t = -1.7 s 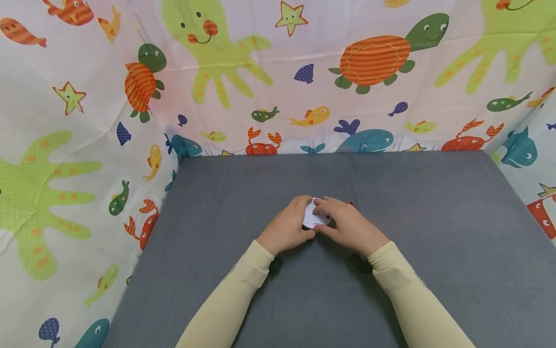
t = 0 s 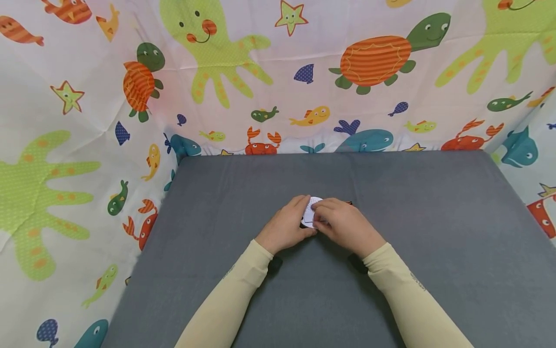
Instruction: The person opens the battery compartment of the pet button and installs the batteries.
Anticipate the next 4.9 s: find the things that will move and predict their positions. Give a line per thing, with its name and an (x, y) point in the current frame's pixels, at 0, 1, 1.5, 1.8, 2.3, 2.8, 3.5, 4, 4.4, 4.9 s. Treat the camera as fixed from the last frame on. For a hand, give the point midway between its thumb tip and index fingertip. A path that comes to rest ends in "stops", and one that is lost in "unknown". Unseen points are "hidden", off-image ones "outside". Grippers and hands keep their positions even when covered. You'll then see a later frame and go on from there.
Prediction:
white battery cover: (309, 219) (373, 222) hidden hidden hidden (378, 223) stops
red and black battery: hidden (345, 203) (343, 204) (343, 204) (341, 203) (324, 207) (314, 216) stops
right hand: (317, 222) (374, 226) (344, 195) (345, 199) (343, 202) (328, 207) (319, 213) (325, 204) (324, 209) (331, 204)

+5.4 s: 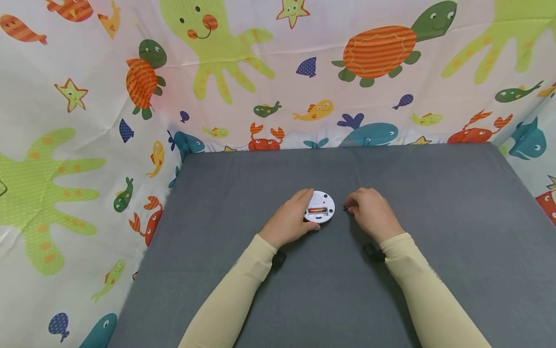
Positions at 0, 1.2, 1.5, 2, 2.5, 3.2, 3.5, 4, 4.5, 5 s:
white battery cover: (379, 217) (379, 217) (379, 217) (379, 217) (379, 217) (379, 217) (379, 217) (379, 217) (380, 218) (361, 211)
red and black battery: (347, 209) hidden hidden (317, 212) stops
right hand: (350, 206) (312, 212) (312, 212) (315, 202) (312, 211) (319, 211) (319, 209) (358, 214) (383, 224) (368, 217)

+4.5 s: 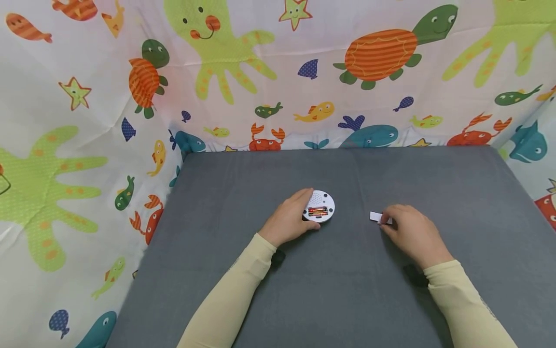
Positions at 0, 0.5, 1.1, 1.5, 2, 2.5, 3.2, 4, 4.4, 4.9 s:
white battery cover: (380, 218) (361, 212) (314, 212) (314, 211) (318, 211) (318, 211) (323, 212) (324, 212) hidden hidden
right hand: (383, 225) (368, 218) (326, 217) (324, 215) (325, 205) (323, 207) (335, 201) (333, 206) (331, 206) (338, 205)

